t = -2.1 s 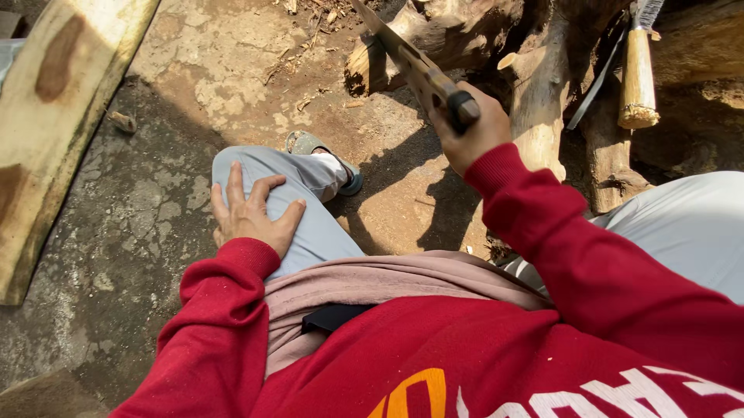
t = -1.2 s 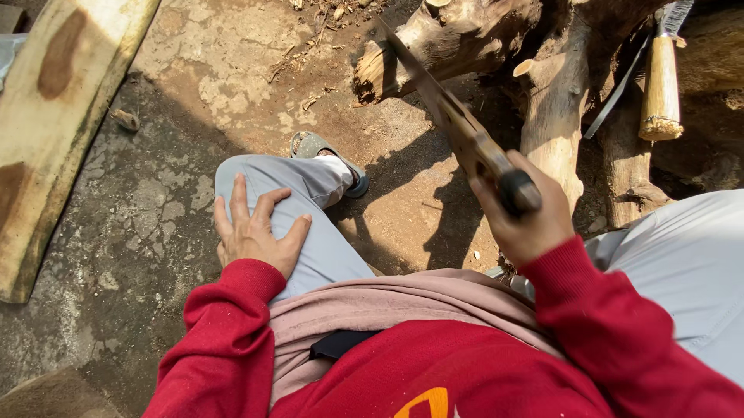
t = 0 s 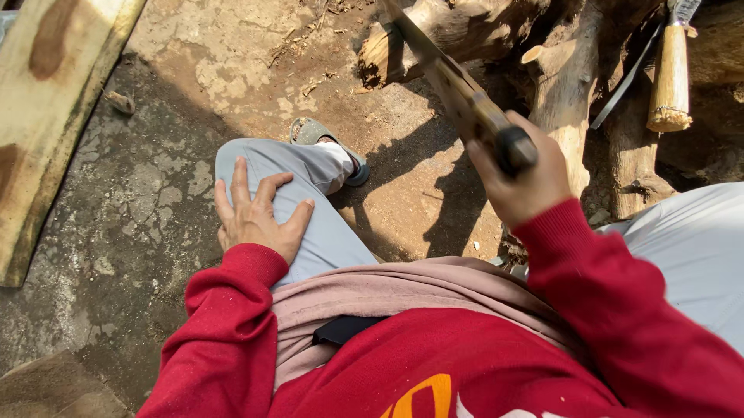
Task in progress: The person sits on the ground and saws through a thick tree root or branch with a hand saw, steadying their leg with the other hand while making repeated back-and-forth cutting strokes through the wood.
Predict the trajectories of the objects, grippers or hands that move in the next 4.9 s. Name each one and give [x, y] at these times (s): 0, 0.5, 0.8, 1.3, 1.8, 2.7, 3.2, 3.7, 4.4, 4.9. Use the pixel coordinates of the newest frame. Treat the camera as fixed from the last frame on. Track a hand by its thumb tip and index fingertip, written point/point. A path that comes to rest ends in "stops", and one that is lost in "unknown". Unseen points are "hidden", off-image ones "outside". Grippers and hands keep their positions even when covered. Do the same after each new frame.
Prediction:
hand saw with wooden handle: [455, 88] [432, 48] [479, 107] [482, 129] [461, 99] [460, 89] [484, 122] [463, 93] [478, 119] [438, 61]
right hand: [470, 151]/[480, 143] [443, 94]/[453, 87] [498, 173]/[509, 164] [498, 186]/[510, 173] [473, 156]/[483, 150] [479, 152]/[485, 138] [504, 190]/[514, 172] [475, 160]/[482, 143] [500, 184]/[511, 153] [453, 119]/[459, 98]

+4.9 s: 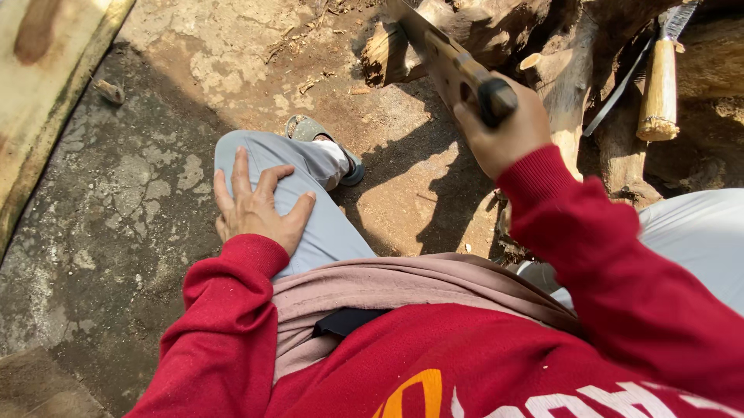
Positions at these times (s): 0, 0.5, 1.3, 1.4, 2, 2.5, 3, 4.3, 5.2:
hand saw with wooden handle: [446, 58] [424, 16] [447, 49] [466, 69] [459, 75] [437, 53] [428, 37] [443, 60] [470, 93]
right hand: [459, 116]/[465, 96] [422, 48]/[426, 13] [461, 106]/[470, 99] [487, 129]/[498, 123] [470, 131]/[484, 122] [447, 105]/[457, 85] [433, 83]/[442, 66] [456, 117]/[460, 97] [487, 149]/[493, 121]

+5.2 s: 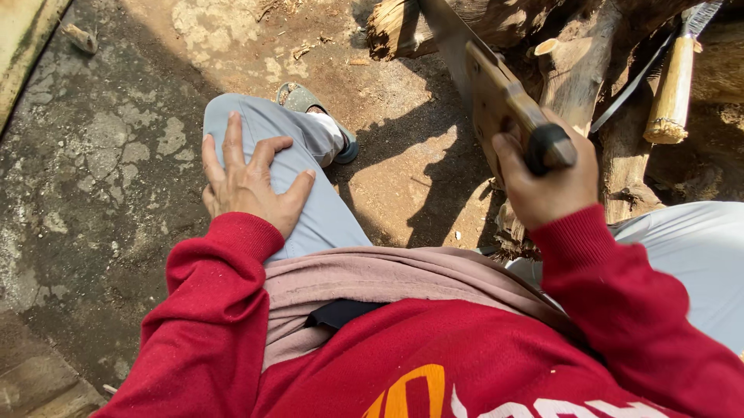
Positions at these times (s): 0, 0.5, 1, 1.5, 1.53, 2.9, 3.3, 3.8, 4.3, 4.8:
hand saw with wooden handle: [488, 81] [501, 96] [467, 43] outside outside [482, 78] [449, 16] [461, 47] [500, 94] [506, 102]
right hand: [499, 144]/[509, 115] [509, 161]/[524, 125] [477, 107]/[487, 95] [450, 49]/[456, 35] [454, 61]/[462, 44] [486, 144]/[498, 115] [455, 66]/[464, 53] [469, 107]/[478, 81] [511, 163]/[522, 142] [511, 165]/[523, 136]

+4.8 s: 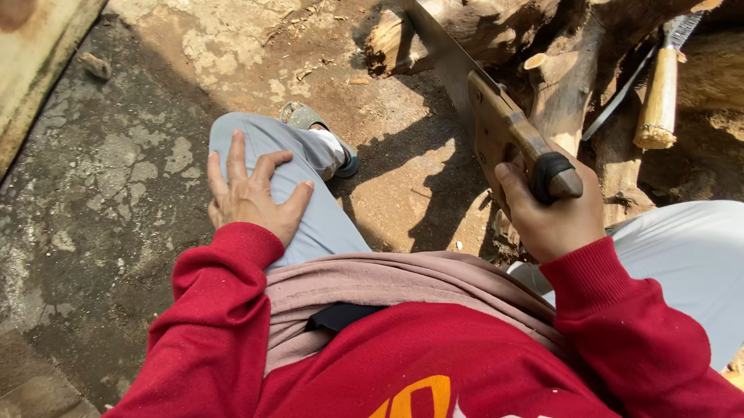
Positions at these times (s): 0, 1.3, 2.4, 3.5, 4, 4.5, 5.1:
hand saw with wooden handle: [491, 109] [487, 121] [463, 75] [442, 40] [454, 64] [487, 119] [487, 132]
right hand: [499, 168]/[509, 140] [502, 194]/[511, 178] [463, 129]/[476, 117] [448, 93]/[457, 88] [460, 119]/[472, 112] [497, 191]/[503, 175] [500, 203]/[507, 191]

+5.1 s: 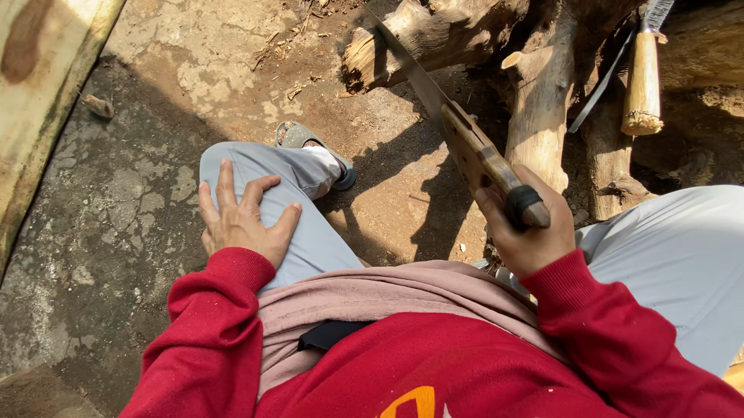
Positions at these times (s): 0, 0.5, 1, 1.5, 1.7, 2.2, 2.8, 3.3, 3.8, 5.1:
hand saw with wooden handle: [463, 136] [455, 129] [422, 82] [408, 52] [433, 98] [407, 47] [418, 67] [408, 53] [428, 85] [403, 42]
right hand: [482, 204]/[489, 191] [463, 186]/[470, 170] [434, 132]/[443, 127] [419, 103]/[425, 97] [448, 157]/[455, 134] [420, 95]/[430, 87] [432, 119]/[441, 108] [418, 100]/[425, 80] [441, 139]/[449, 132] [416, 87]/[428, 72]

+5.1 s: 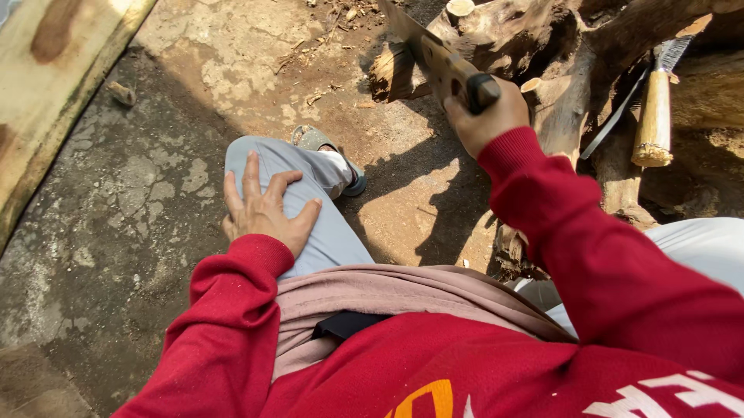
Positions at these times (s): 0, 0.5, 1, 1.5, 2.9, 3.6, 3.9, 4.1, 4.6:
hand saw with wooden handle: [438, 62] [461, 78] [469, 68] [458, 60] [455, 51] [428, 43] [455, 67] [464, 79] [473, 112]
right hand: [446, 103]/[458, 91] [495, 104]/[504, 97] [519, 57]/[522, 62] [496, 68]/[499, 56] [492, 45]/[499, 41] [450, 37]/[464, 32] [488, 77]/[498, 65] [501, 106]/[513, 97] [512, 155]/[524, 153]

